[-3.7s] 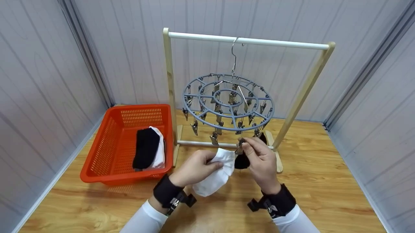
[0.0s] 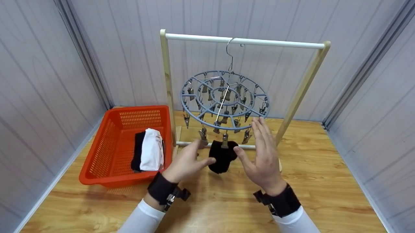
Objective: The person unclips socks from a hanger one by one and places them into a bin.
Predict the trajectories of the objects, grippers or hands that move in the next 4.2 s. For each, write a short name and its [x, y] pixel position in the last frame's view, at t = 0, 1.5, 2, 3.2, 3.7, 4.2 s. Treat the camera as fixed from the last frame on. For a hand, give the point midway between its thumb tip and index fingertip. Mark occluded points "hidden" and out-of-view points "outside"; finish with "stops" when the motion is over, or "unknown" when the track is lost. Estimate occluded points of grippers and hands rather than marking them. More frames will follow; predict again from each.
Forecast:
black sock: [222, 157] [222, 168] [226, 172] stops
left hand: [208, 149] [226, 162] [231, 164] [229, 167] [229, 168] [226, 170]
right hand: [244, 134] [235, 140] [231, 140] [235, 139] stops

